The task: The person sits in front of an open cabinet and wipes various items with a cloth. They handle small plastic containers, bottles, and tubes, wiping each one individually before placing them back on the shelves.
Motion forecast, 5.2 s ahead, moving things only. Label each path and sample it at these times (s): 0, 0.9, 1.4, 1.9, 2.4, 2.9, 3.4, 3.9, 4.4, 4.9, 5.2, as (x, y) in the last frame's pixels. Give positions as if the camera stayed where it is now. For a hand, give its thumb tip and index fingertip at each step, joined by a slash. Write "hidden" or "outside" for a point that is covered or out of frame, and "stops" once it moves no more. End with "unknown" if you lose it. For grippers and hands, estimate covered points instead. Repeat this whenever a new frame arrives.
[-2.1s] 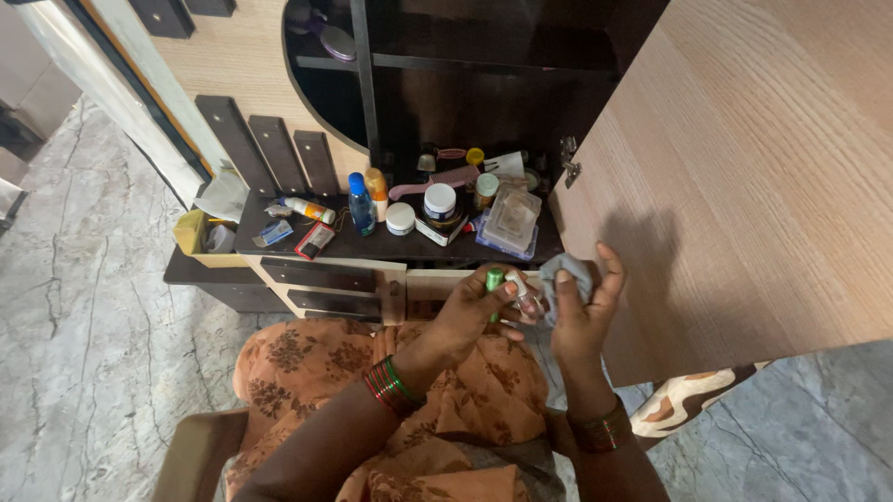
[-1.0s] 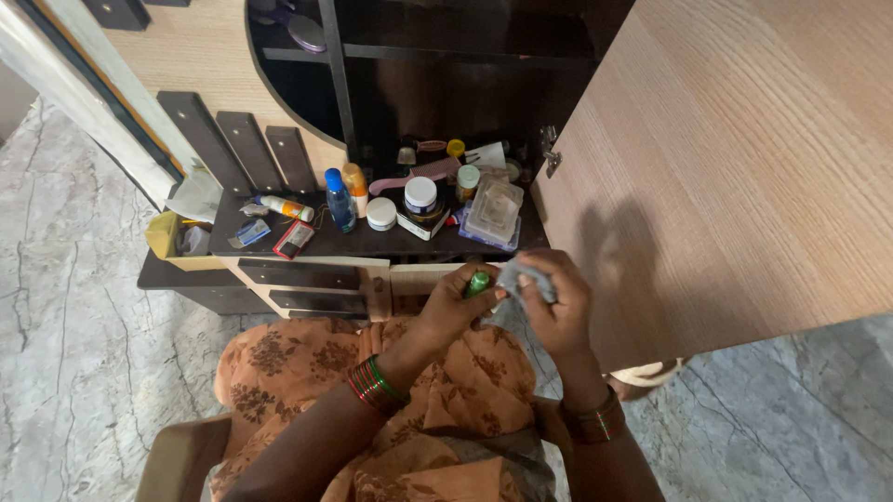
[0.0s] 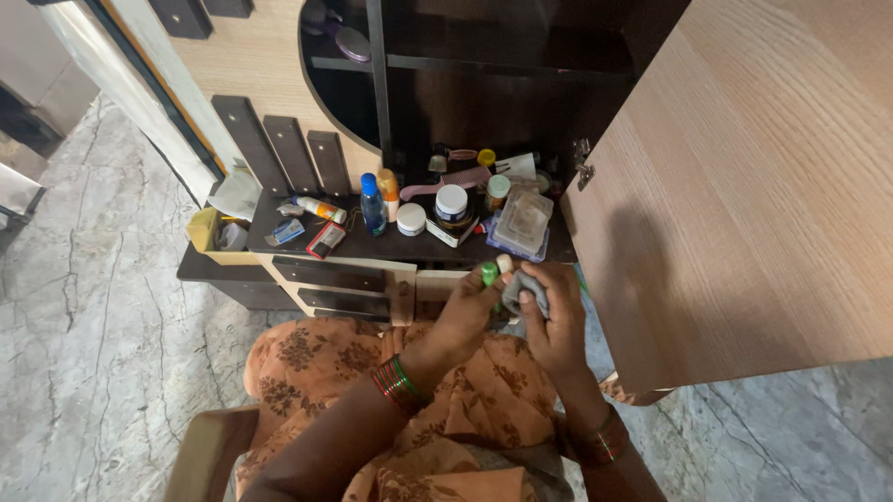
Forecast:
grey cloth: (525, 293) (513, 300) (535, 302) (536, 304) (484, 275) hidden hidden hidden hidden (484, 189) (568, 83)
small green tube: (488, 275) (477, 274) (480, 277) (483, 279) (396, 265) (393, 254) (424, 252) (420, 250) (417, 242) (414, 232) (412, 225)
nail polish bottle with white cap: (505, 269) (492, 270) (497, 276) (500, 276) (460, 265) (431, 257) (408, 251) (404, 252) (401, 245) (398, 237) (397, 232)
left hand: (506, 274)/(515, 269) (486, 265)/(502, 266) (484, 255)/(507, 269) (482, 256)/(507, 266) (387, 252)/(395, 252) (409, 251)/(406, 253) (413, 251)/(415, 243) (399, 263)/(404, 238) (407, 251)/(411, 238) (472, 176)/(476, 154) (546, 65)/(561, 28)
right hand: (527, 292)/(530, 265) (507, 304)/(513, 278) (528, 297)/(528, 280) (528, 295)/(539, 279) (477, 271)/(474, 261) (404, 272)/(411, 248) (410, 252)/(419, 241) (414, 259)/(424, 236) (417, 250)/(422, 235) (472, 167)/(475, 151) (552, 58)/(552, 21)

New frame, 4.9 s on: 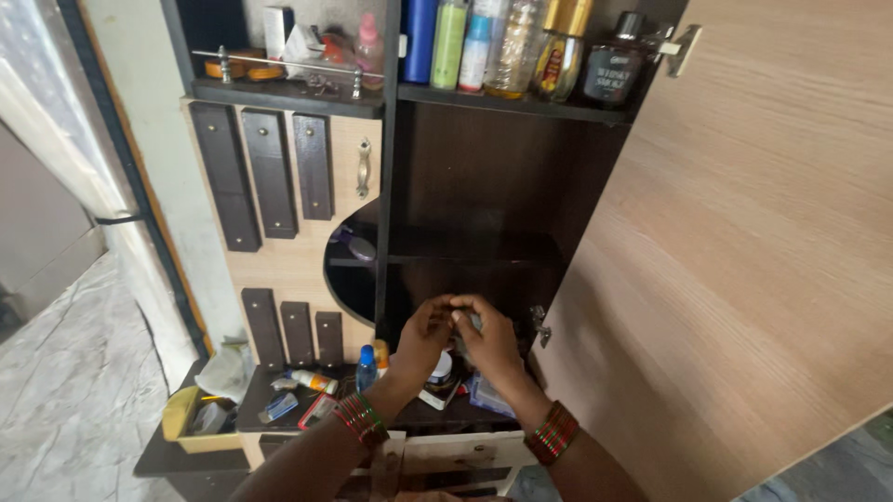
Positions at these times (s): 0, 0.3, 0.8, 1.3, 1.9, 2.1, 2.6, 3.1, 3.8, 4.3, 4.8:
grey cloth: (465, 329) (518, 257) (608, 121) (621, 99) (617, 98) (614, 88) (607, 99) (572, 246) (512, 428) (564, 383) (485, 396)
dark red Whisky Smoke perfume bottle: (613, 70) (613, 70) (613, 70) outside outside outside outside (598, 144) (499, 392) (514, 380) (510, 388)
left hand: (452, 319)/(453, 300) (501, 245)/(507, 222) (584, 126)/(581, 84) (603, 76)/(608, 26) (584, 87)/(598, 37) (584, 90)/(594, 33) (581, 110)/(595, 49) (547, 167)/(559, 155) (464, 361)/(489, 366) (475, 354)/(496, 353) (462, 375)/(501, 382)
right hand: (454, 313)/(454, 300) (505, 243)/(502, 221) (600, 105)/(639, 48) (615, 71)/(669, 21) (618, 66)/(667, 29) (613, 48)/(639, 23) (611, 60)/(623, 36) (559, 220)/(562, 186) (498, 407)/(495, 377) (590, 379)/(579, 362) (489, 423)/(479, 399)

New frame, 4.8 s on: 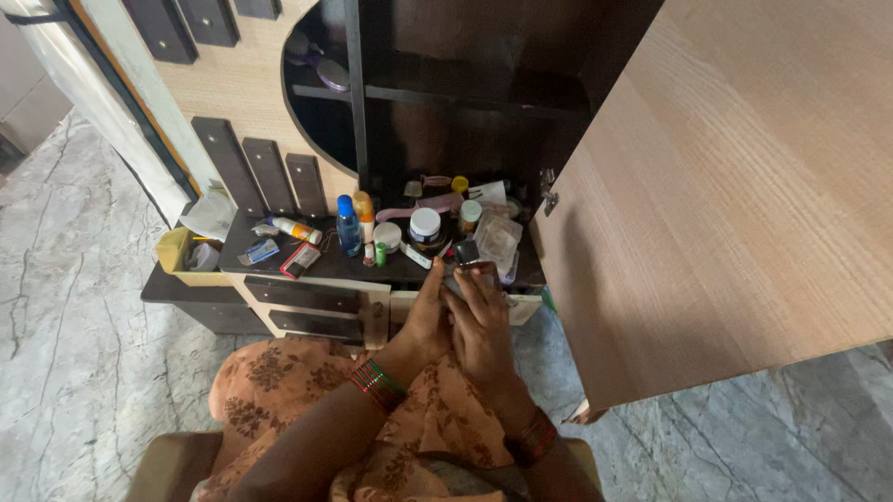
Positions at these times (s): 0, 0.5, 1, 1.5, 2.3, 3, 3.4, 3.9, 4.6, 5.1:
grey cloth: (456, 286) (481, 270) (487, 271) (502, 279) (469, 282) (511, 291) (483, 290) (503, 283) (490, 308) (489, 290)
dark red Whisky Smoke perfume bottle: (474, 278) (465, 289) (465, 283) (472, 293) (467, 293) (477, 288) (458, 286) (454, 283) (432, 277) (434, 277)
left hand: (436, 263)/(479, 274) (426, 266)/(467, 267) (423, 264)/(463, 261) (452, 272)/(471, 265) (449, 275)/(487, 280) (467, 289)/(458, 258) (451, 286)/(479, 264) (428, 262)/(473, 241) (374, 267)/(450, 226) (377, 267)/(463, 236)
right hand: (458, 313)/(449, 288) (487, 305)/(475, 278) (496, 297)/(480, 275) (504, 291)/(499, 267) (477, 310)/(461, 289) (495, 309)/(504, 266) (483, 309)/(482, 277) (511, 305)/(509, 271) (494, 324)/(496, 294) (500, 318)/(483, 284)

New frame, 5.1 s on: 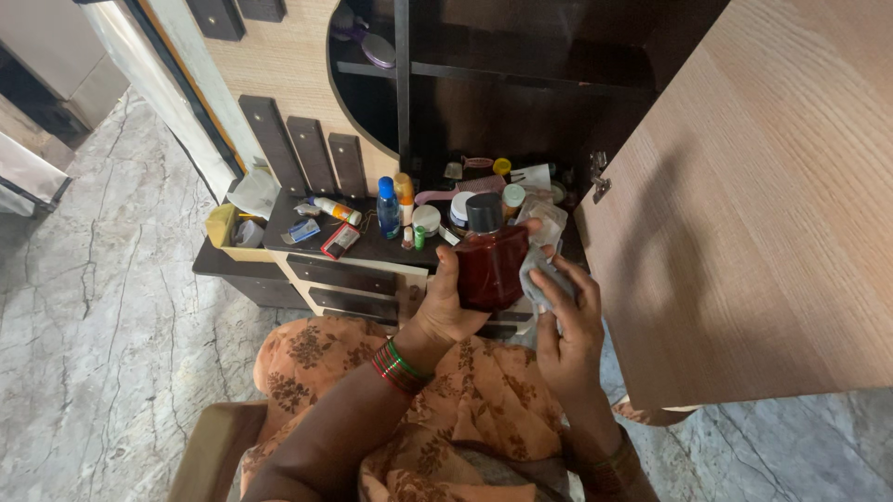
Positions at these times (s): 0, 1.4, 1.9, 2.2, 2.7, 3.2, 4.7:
grey cloth: (543, 280) (536, 300) (563, 300) (606, 283) (547, 275) (516, 309) (564, 294)
dark red Whisky Smoke perfume bottle: (491, 264) (523, 287) (521, 292) (522, 295) (509, 280) (493, 259) (514, 258)
left hand: (431, 249)/(519, 222) (538, 325)/(540, 249) (535, 317)/(535, 270) (522, 299)/(535, 270) (492, 260)/(529, 251) (452, 246)/(512, 234) (504, 280)/(513, 256)
right hand: (551, 311)/(537, 274) (560, 318)/(536, 285) (583, 306)/(558, 289) (603, 301)/(590, 274) (554, 302)/(544, 272) (518, 322)/(503, 308) (560, 304)/(556, 276)

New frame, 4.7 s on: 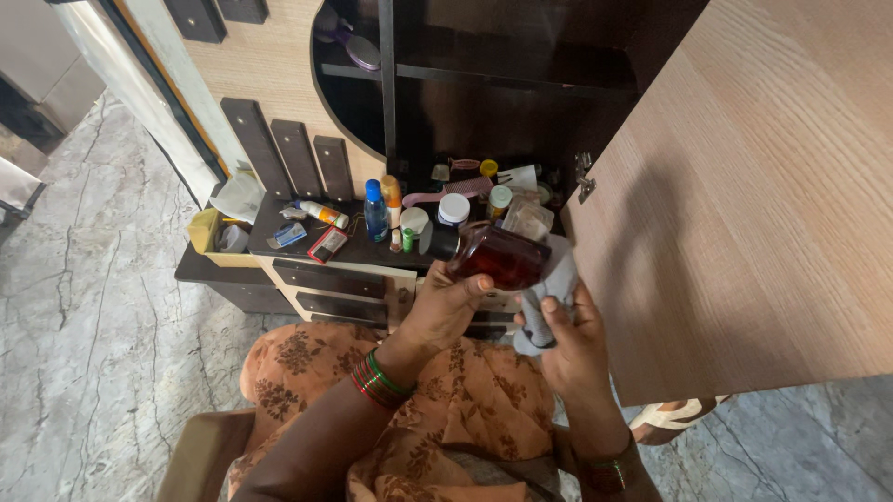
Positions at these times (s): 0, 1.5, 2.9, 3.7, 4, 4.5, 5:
grey cloth: (548, 293) (593, 292) (547, 289) (485, 315) (497, 328) (501, 336) (478, 334)
dark red Whisky Smoke perfume bottle: (498, 258) (523, 304) (475, 270) (479, 268) (474, 273) (477, 279) (466, 274)
left hand: (489, 280)/(498, 256) (508, 286)/(507, 273) (465, 240)/(457, 235) (435, 252)/(445, 228) (397, 261)/(455, 203) (428, 310)/(484, 201) (425, 281)/(483, 213)
right hand: (545, 303)/(540, 275) (582, 289)/(584, 270) (526, 281)/(518, 251) (480, 291)/(533, 216) (489, 296)/(539, 204) (477, 322)/(529, 203) (459, 311)/(513, 210)

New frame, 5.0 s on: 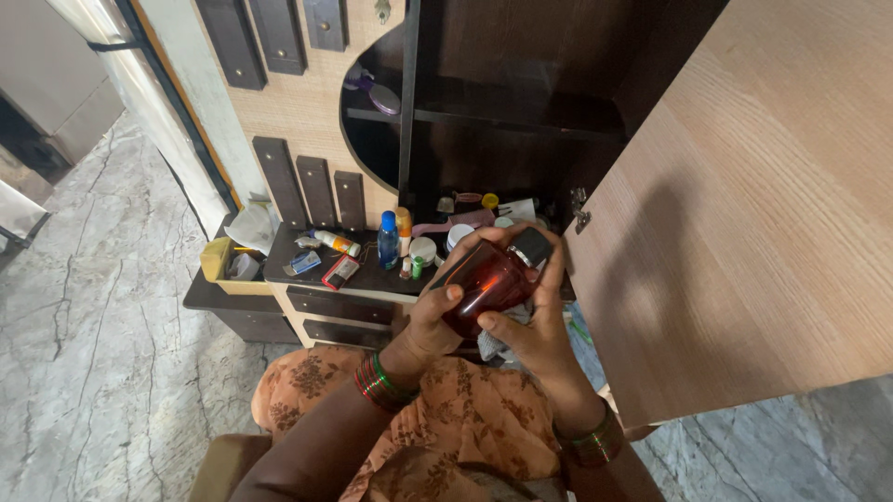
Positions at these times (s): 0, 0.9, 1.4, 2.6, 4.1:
grey cloth: (500, 339) (444, 284) (400, 323) (461, 246) outside
dark red Whisky Smoke perfume bottle: (488, 284) (385, 240) (374, 275) hidden hidden
left hand: (454, 289)/(501, 232) (389, 254)/(373, 228) (378, 293)/(365, 275) (443, 216)/(450, 198) outside
right hand: (483, 318)/(528, 229) (426, 269)/(429, 231) (386, 313)/(390, 286) (448, 230)/(447, 224) outside

